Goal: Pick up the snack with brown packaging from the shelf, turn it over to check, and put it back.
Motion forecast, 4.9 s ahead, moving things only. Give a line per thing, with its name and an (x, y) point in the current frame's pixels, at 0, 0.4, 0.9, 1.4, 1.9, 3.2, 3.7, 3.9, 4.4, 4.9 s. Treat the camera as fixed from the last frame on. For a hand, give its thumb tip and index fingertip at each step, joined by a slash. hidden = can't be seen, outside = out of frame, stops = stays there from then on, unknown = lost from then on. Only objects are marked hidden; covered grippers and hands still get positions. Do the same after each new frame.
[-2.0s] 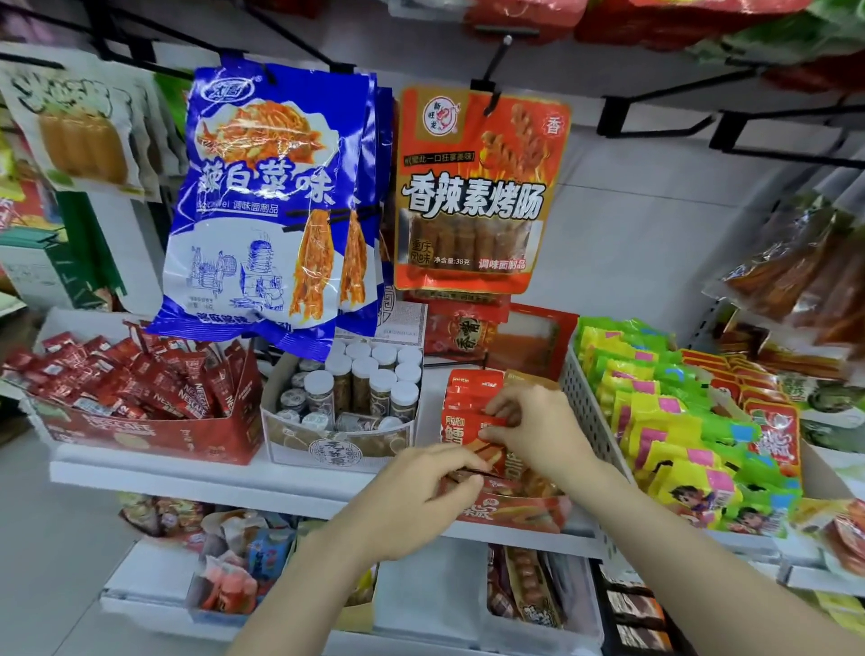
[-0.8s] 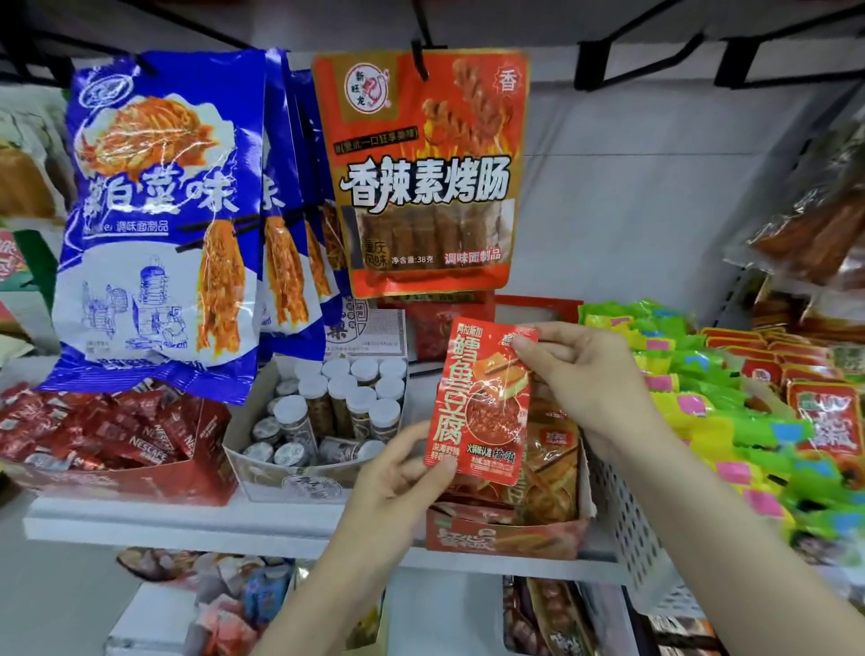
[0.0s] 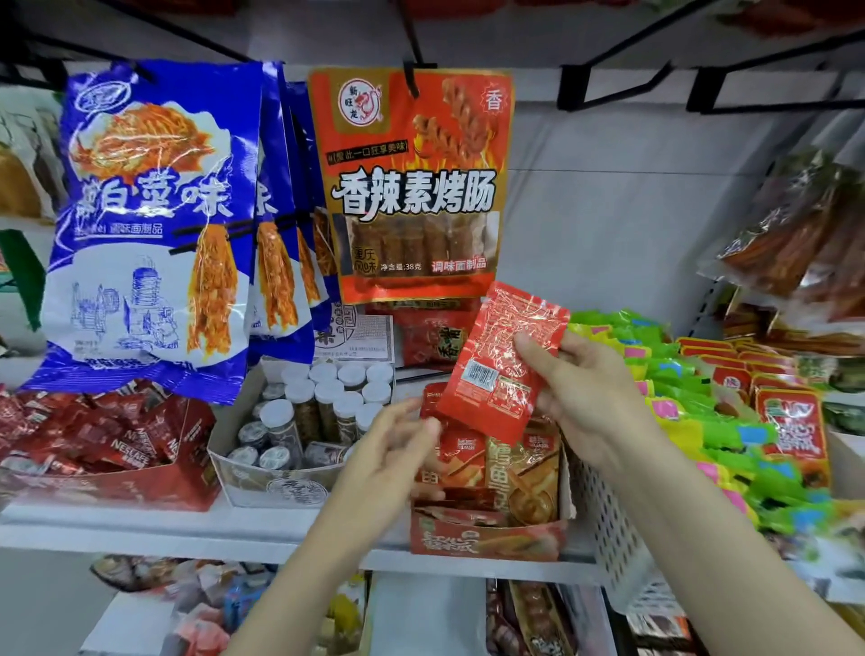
red fish tofu snack packet: (503, 361) (497, 370) (480, 378) (517, 364) (484, 420) (458, 459) (457, 463) (457, 465) (454, 482) (453, 483)
left hand: (444, 421)/(435, 395) (450, 425)/(444, 416) (443, 406)/(451, 406) (419, 424)/(434, 400) (442, 453)/(457, 467) (451, 476)/(459, 445) (425, 492)/(444, 483) (446, 502)/(443, 485) (450, 469)/(430, 444) (452, 486)/(449, 439)
right hand: (513, 336)/(509, 336) (507, 342)/(499, 338) (498, 327)/(478, 344) (531, 338)/(519, 341) (498, 389)/(493, 383) (471, 498)/(456, 424) (454, 485)/(453, 439) (453, 478)/(446, 443) (481, 446)/(468, 464) (451, 465)/(449, 484)

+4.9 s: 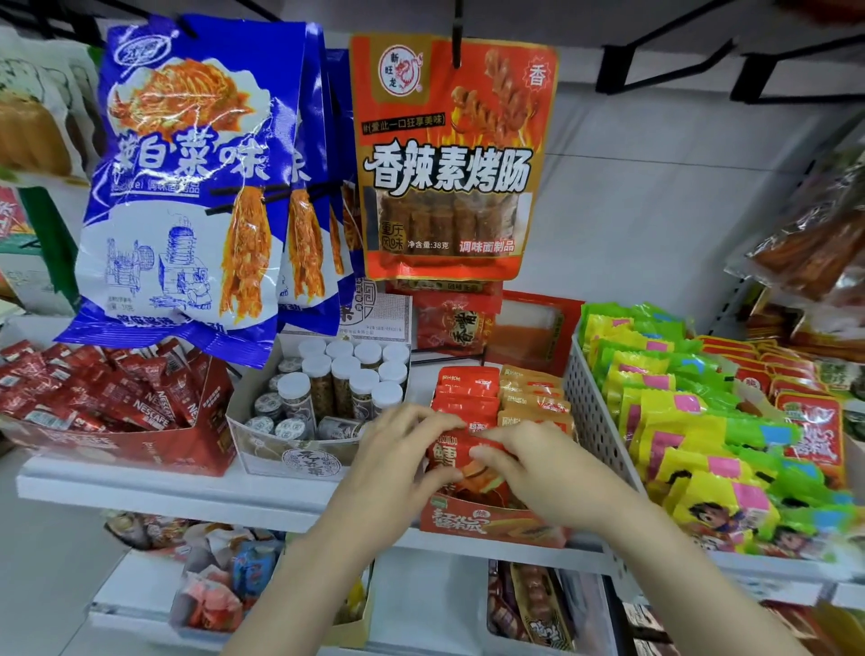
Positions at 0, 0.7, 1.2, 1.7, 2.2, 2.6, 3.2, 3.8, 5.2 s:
red fish tofu snack packet: (468, 464) (473, 470) (460, 463) (466, 490) hidden hidden hidden hidden hidden
red fish tofu snack packet: hidden hidden hidden hidden (462, 436) (454, 437) (488, 413) (500, 360) (512, 371)
left hand: (466, 466)/(465, 421) (456, 395)/(476, 415) (444, 479)/(455, 443) (463, 511)/(476, 469) (427, 417)/(438, 420) (431, 430)/(426, 406) (453, 463)/(445, 390) (452, 410)/(467, 403) (477, 385)/(482, 384)
right hand: (467, 446)/(463, 465) (464, 502)/(451, 468) (482, 497)/(455, 451) (459, 517)/(450, 452) (499, 408)/(484, 388) (460, 447)/(470, 433) (493, 372)/(503, 373) (531, 311)/(517, 314) (543, 297)/(501, 300)

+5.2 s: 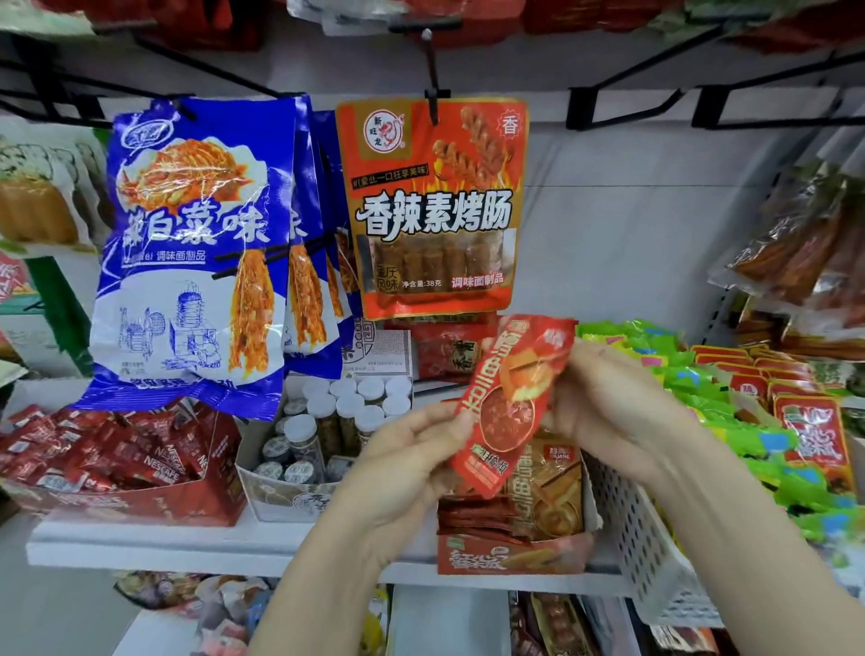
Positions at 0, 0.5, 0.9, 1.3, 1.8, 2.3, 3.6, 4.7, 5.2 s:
red fish tofu snack packet: (511, 403) (497, 434) (469, 485) hidden hidden hidden hidden hidden hidden
red fish tofu snack packet: hidden hidden (468, 450) (468, 460) (467, 447) (519, 406) (475, 418) (472, 393) (474, 463)
left hand: (479, 417)/(484, 415) (467, 470)/(471, 481) (435, 447)/(442, 460) (470, 489)/(475, 524) (459, 487)/(473, 506) (441, 439)/(461, 472) (447, 407)/(459, 412) (443, 418)/(437, 409) (466, 484)/(449, 531)
right hand: (535, 327)/(496, 332) (526, 398)/(517, 384) (480, 481)/(463, 472) (491, 443)/(482, 431) (471, 423)/(482, 427) (536, 341)/(541, 338) (512, 380)/(497, 376) (499, 368)/(503, 378) (493, 454)/(489, 438)

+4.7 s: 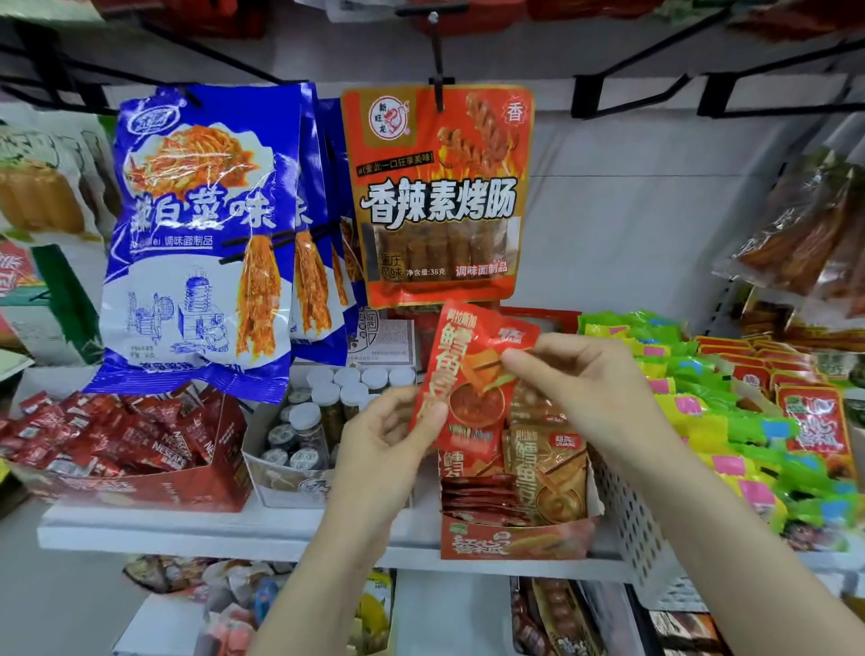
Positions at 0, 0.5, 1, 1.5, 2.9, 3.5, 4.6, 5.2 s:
red fish tofu snack packet: (476, 380) (477, 450) (479, 469) hidden hidden hidden hidden hidden
red fish tofu snack packet: hidden hidden (467, 437) (463, 445) (507, 389) (497, 407) (484, 403) (481, 439)
left hand: (446, 405)/(440, 396) (469, 470)/(452, 515) (468, 455)/(479, 482) (467, 473)/(483, 474) (462, 416)/(503, 416) (467, 414)/(474, 403) (463, 414)/(455, 406) (473, 460)/(464, 492)
right hand: (503, 355)/(506, 365) (496, 441)/(491, 425) (511, 469)/(471, 463) (470, 444)/(467, 423) (534, 341)/(518, 349) (558, 310)/(498, 345) (515, 353)/(512, 340) (505, 407)/(498, 393)

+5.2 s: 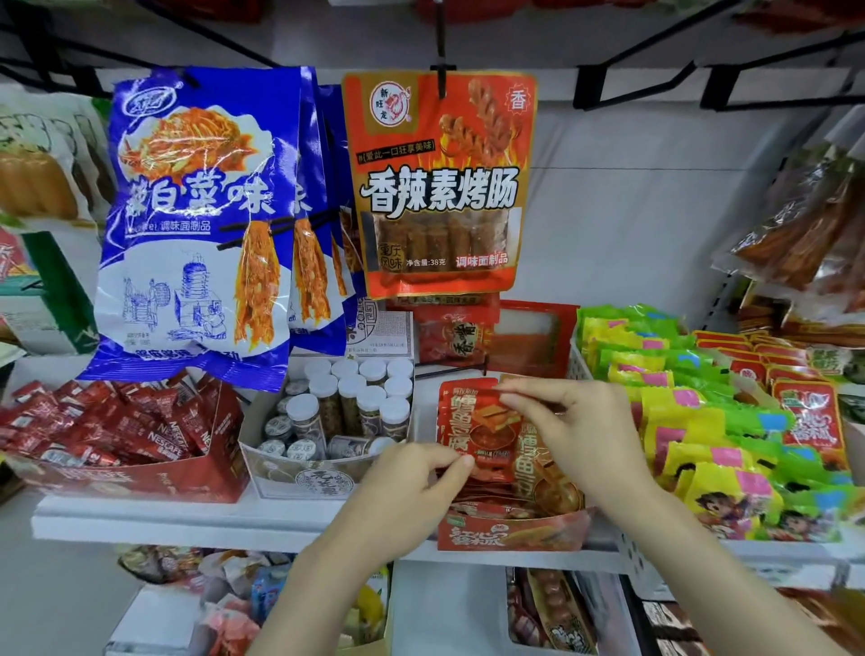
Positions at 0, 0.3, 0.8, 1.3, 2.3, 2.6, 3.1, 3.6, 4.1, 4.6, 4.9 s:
red fish tofu snack packet: (481, 430) (471, 457) hidden hidden hidden hidden hidden hidden hidden hidden hidden
red fish tofu snack packet: hidden (468, 426) (468, 438) (467, 442) (502, 385) (489, 399) (473, 422) (485, 405) (489, 395) (488, 398) (518, 347)
left hand: (472, 451)/(462, 483) (465, 463)/(463, 469) (464, 461)/(475, 465) (463, 473)/(476, 460) (438, 422)/(435, 395) (458, 444)/(475, 409) (449, 390)/(527, 419) (458, 410)/(473, 407) (499, 412)/(532, 426) (450, 410)/(445, 409) (408, 399)/(429, 387)
right hand: (504, 399)/(498, 384) (483, 446)/(470, 436) (501, 407)/(478, 398) (470, 434)/(467, 417) (523, 322)/(525, 304) (527, 342)/(525, 329) (521, 352)/(513, 337) (503, 364)/(490, 361) (510, 355)/(483, 345) (521, 344)/(500, 344) (553, 321)/(551, 316)

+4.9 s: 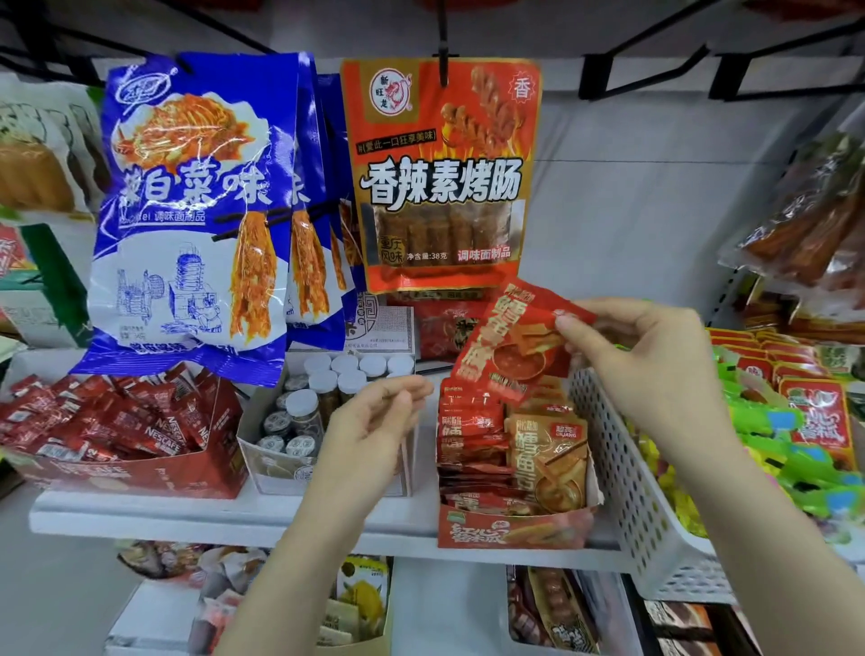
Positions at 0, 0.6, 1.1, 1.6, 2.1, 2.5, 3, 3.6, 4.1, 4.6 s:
red fish tofu snack packet: (520, 342) (479, 434) (475, 443) hidden hidden hidden hidden hidden hidden hidden
red fish tofu snack packet: hidden hidden hidden (469, 419) (465, 419) (477, 401) (517, 401) (486, 401) (482, 382) (485, 387)
left hand: (408, 394)/(430, 383) (468, 444)/(462, 490) (453, 456)/(466, 460) (466, 450)/(477, 469) (457, 453)/(482, 448) (459, 457)/(481, 451) (443, 390)/(478, 403) (419, 376)/(476, 397) (452, 396)/(459, 391) (422, 371)/(474, 393)
right hand: (557, 316)/(555, 311) (496, 404)/(488, 395) (490, 433)/(479, 424) (502, 399)/(481, 389) (470, 440)/(472, 410) (502, 356)/(503, 352) (541, 328)/(545, 320) (519, 341)/(513, 337) (553, 293)/(498, 323) (521, 348)/(499, 336)

